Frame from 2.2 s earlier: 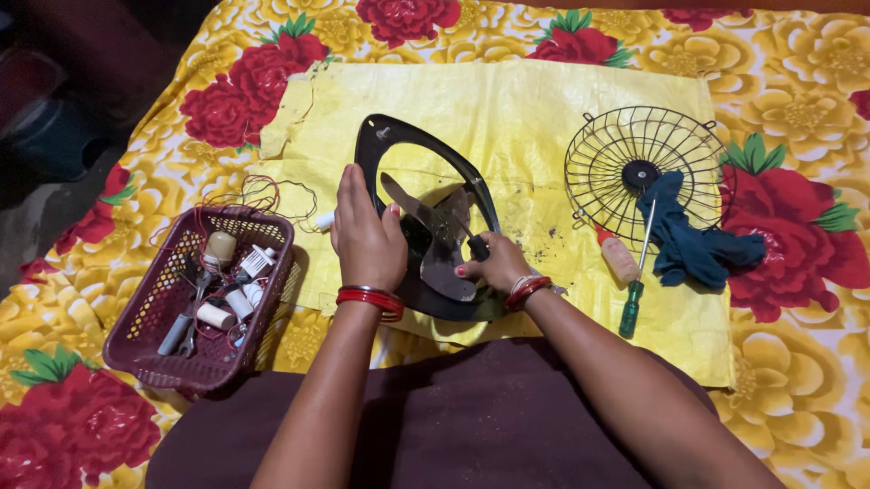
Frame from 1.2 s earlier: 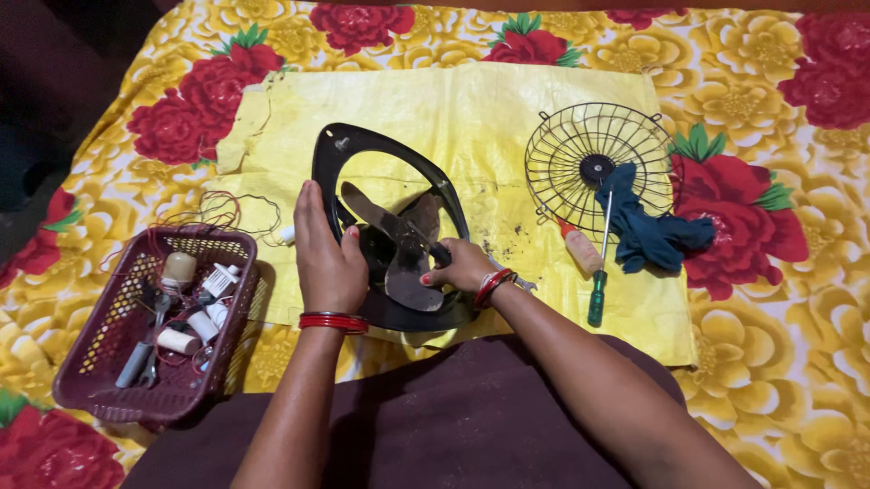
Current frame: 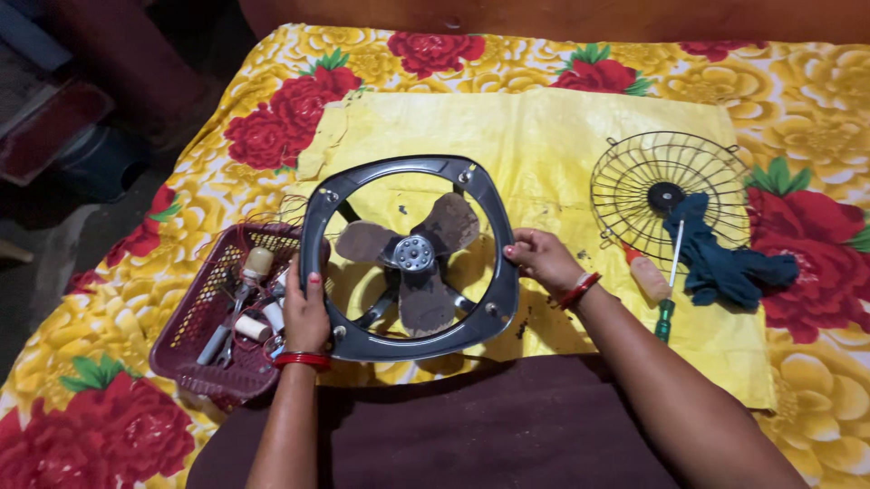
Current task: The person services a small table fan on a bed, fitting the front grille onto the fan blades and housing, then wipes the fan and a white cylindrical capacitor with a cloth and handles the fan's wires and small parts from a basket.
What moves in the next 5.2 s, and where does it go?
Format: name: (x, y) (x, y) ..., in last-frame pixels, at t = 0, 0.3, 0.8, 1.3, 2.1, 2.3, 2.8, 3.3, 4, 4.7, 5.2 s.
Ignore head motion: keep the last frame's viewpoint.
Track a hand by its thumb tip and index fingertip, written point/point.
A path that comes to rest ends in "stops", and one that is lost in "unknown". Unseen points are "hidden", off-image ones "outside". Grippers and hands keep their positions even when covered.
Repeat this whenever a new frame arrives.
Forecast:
round black wire fan grille: (666, 197) (666, 197) (666, 197) (666, 197) (677, 178) (695, 150) (663, 124) (545, 160) (415, 227) (416, 242) (414, 238)
dark teal cloth: (725, 264) (725, 264) (725, 264) (725, 264) (725, 264) (755, 273) (725, 245) (713, 260) stops
green-handled screwdriver: (669, 299) (669, 299) (669, 299) (669, 299) (669, 299) (668, 336) (670, 303) stops
left hand: (316, 269)/(298, 248) (334, 273)/(318, 255) (458, 258)/(424, 217) (501, 275)/(477, 226) (523, 305)/(503, 257) (526, 309)/(506, 260) (522, 306)/(501, 254) (480, 238)/(414, 199) (378, 256)/(329, 229) (374, 265)/(334, 235) (372, 263)/(344, 236)
right hand: (507, 248)/(501, 247) (519, 245)/(513, 242) (523, 240)/(517, 238) (562, 216)/(572, 210) (620, 194)/(633, 192) (712, 161)/(718, 168) (783, 156)/(762, 158) (666, 159)/(654, 164) (513, 265)/(509, 224) (517, 262)/(511, 241) (517, 238)/(516, 239)

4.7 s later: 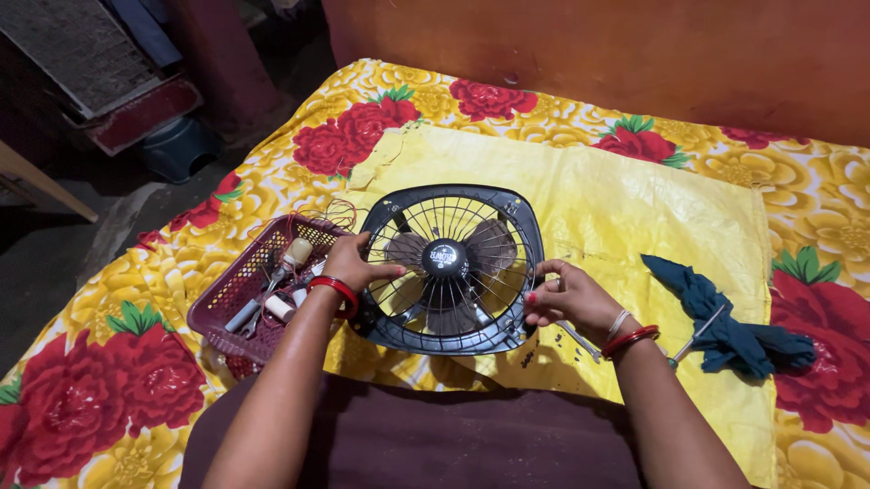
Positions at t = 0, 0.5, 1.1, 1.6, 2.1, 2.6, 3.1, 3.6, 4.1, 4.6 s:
left hand: (401, 273)/(370, 240) (400, 269)/(380, 241) (397, 275)/(363, 240) (403, 267)/(373, 241) (409, 268)/(377, 245) (412, 268)/(374, 237) (411, 266)/(383, 214) (403, 271)/(389, 221) (411, 264)/(395, 219) (507, 256)/(480, 194)
right hand: (534, 294)/(532, 275) (537, 271)/(536, 274) (528, 285)/(533, 287) (537, 279)/(541, 278) (538, 276)/(540, 275) (534, 279)/(537, 277) (528, 279)/(541, 260) (525, 278)/(527, 251) (533, 277)/(538, 258) (530, 277)/(531, 248)

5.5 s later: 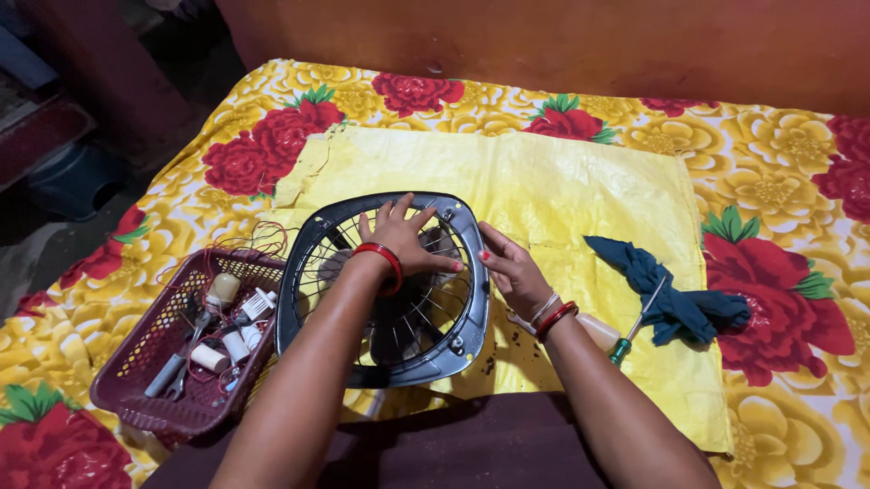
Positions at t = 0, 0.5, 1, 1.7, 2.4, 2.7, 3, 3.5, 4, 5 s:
black fan with frame and blades: (385, 288) (388, 283) (386, 283) (386, 288) (388, 286) (381, 288) (390, 285) (390, 282) (384, 289) (421, 265)
round black wire fan grille: (386, 277) (389, 269) (385, 268) (382, 277) (386, 271) (380, 271) (389, 273) (390, 267) (391, 269) (431, 246)
left hand: (458, 276)/(433, 211) (469, 269)/(438, 207) (459, 336)/(441, 247) (454, 350)/(451, 260) (466, 331)/(456, 253) (461, 334)/(449, 253) (475, 339)/(460, 256) (475, 309)/(451, 241) (457, 308)/(437, 258) (298, 256)/(337, 246)
right hand: (484, 255)/(479, 226) (484, 255)/(483, 226) (478, 279)/(474, 295) (484, 283)/(482, 296) (472, 330)/(486, 301) (482, 320)/(483, 301) (495, 296)/(487, 315) (506, 283)/(492, 305) (531, 257)/(518, 253) (527, 249)/(517, 236)

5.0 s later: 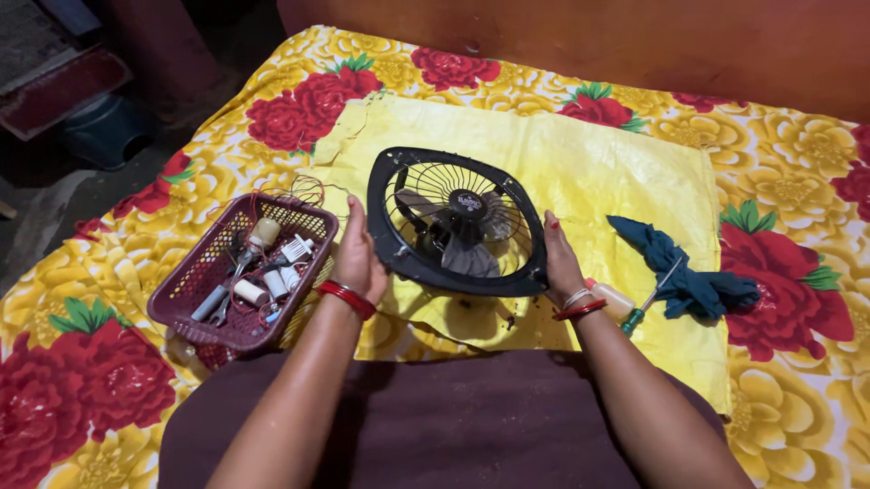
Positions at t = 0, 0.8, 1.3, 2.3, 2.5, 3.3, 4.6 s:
black fan with frame and blades: (457, 223) (478, 214) (477, 215) (433, 213) (451, 211) (464, 208) (461, 216)
round black wire fan grille: (465, 208) (491, 187) (496, 198) (461, 210) (474, 206) (488, 214) (480, 218)
left hand: (348, 200)/(377, 200) (426, 271)/(409, 246) (415, 229)/(461, 231) (377, 210)/(365, 209) (379, 194)/(334, 189) (417, 209)/(377, 181) (453, 159)/(431, 125)
right hand: (554, 219)/(544, 210) (504, 256)/(529, 206) (506, 259)/(520, 216) (464, 272)/(479, 238) (485, 266)/(503, 231) (493, 151)/(499, 135) (491, 156)/(497, 137)

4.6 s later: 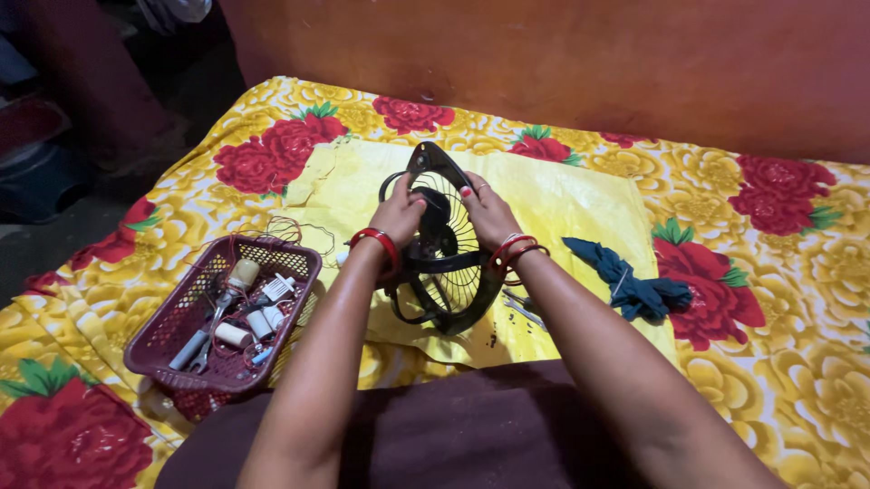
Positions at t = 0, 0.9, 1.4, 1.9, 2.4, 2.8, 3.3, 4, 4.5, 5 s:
black fan with frame and blades: (438, 244) (432, 245) (432, 244) (437, 243) (430, 243) (386, 253) (391, 249) (428, 233) (456, 248) (449, 241)
round black wire fan grille: (455, 246) (449, 247) (446, 243) (451, 245) (447, 245) (438, 246) (425, 246) (450, 246) (475, 268) (459, 269)
left hand: (428, 194)/(405, 165) (411, 207)/(401, 163) (425, 224)/(431, 196) (432, 212)/(437, 196) (422, 209)/(428, 192) (419, 189)/(387, 183) (421, 235)/(381, 186) (408, 224)/(421, 172) (432, 283)/(463, 232) (424, 243)/(436, 203)
right hand: (463, 190)/(465, 174) (448, 186)/(449, 170) (444, 186)/(448, 170) (451, 185)/(451, 169) (436, 183)/(436, 168) (389, 208)/(385, 186) (506, 255)/(494, 256) (541, 230)/(536, 221) (546, 220)/(530, 200) (537, 214)/(515, 226)

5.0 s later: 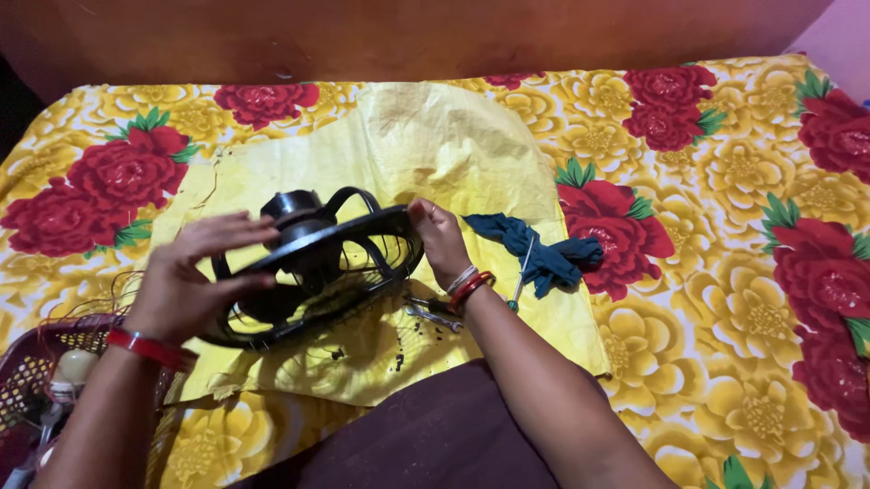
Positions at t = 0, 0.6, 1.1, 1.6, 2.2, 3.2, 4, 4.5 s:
black fan with frame and blades: (313, 266) (330, 243) (311, 225) stops
round black wire fan grille: (330, 299) (335, 269) (314, 236) stops
white cylindrical capacitor: (212, 310) (212, 310) (212, 310) (212, 310) (212, 310) (212, 310) (243, 292) (263, 328)
left hand: (273, 284)/(272, 231) (240, 172)/(225, 160) (188, 187)/(192, 190) (260, 278)/(220, 279) (300, 360)/(282, 350) (212, 381)/(198, 364) (251, 302)/(237, 281) (276, 326)/(250, 330)
right hand: (414, 202)/(398, 218) (432, 177)/(414, 181) (426, 194)/(409, 199) (435, 196)/(419, 206) (467, 199)/(451, 206) (392, 250)/(392, 241) (416, 281)/(421, 273) (406, 287)/(405, 275)

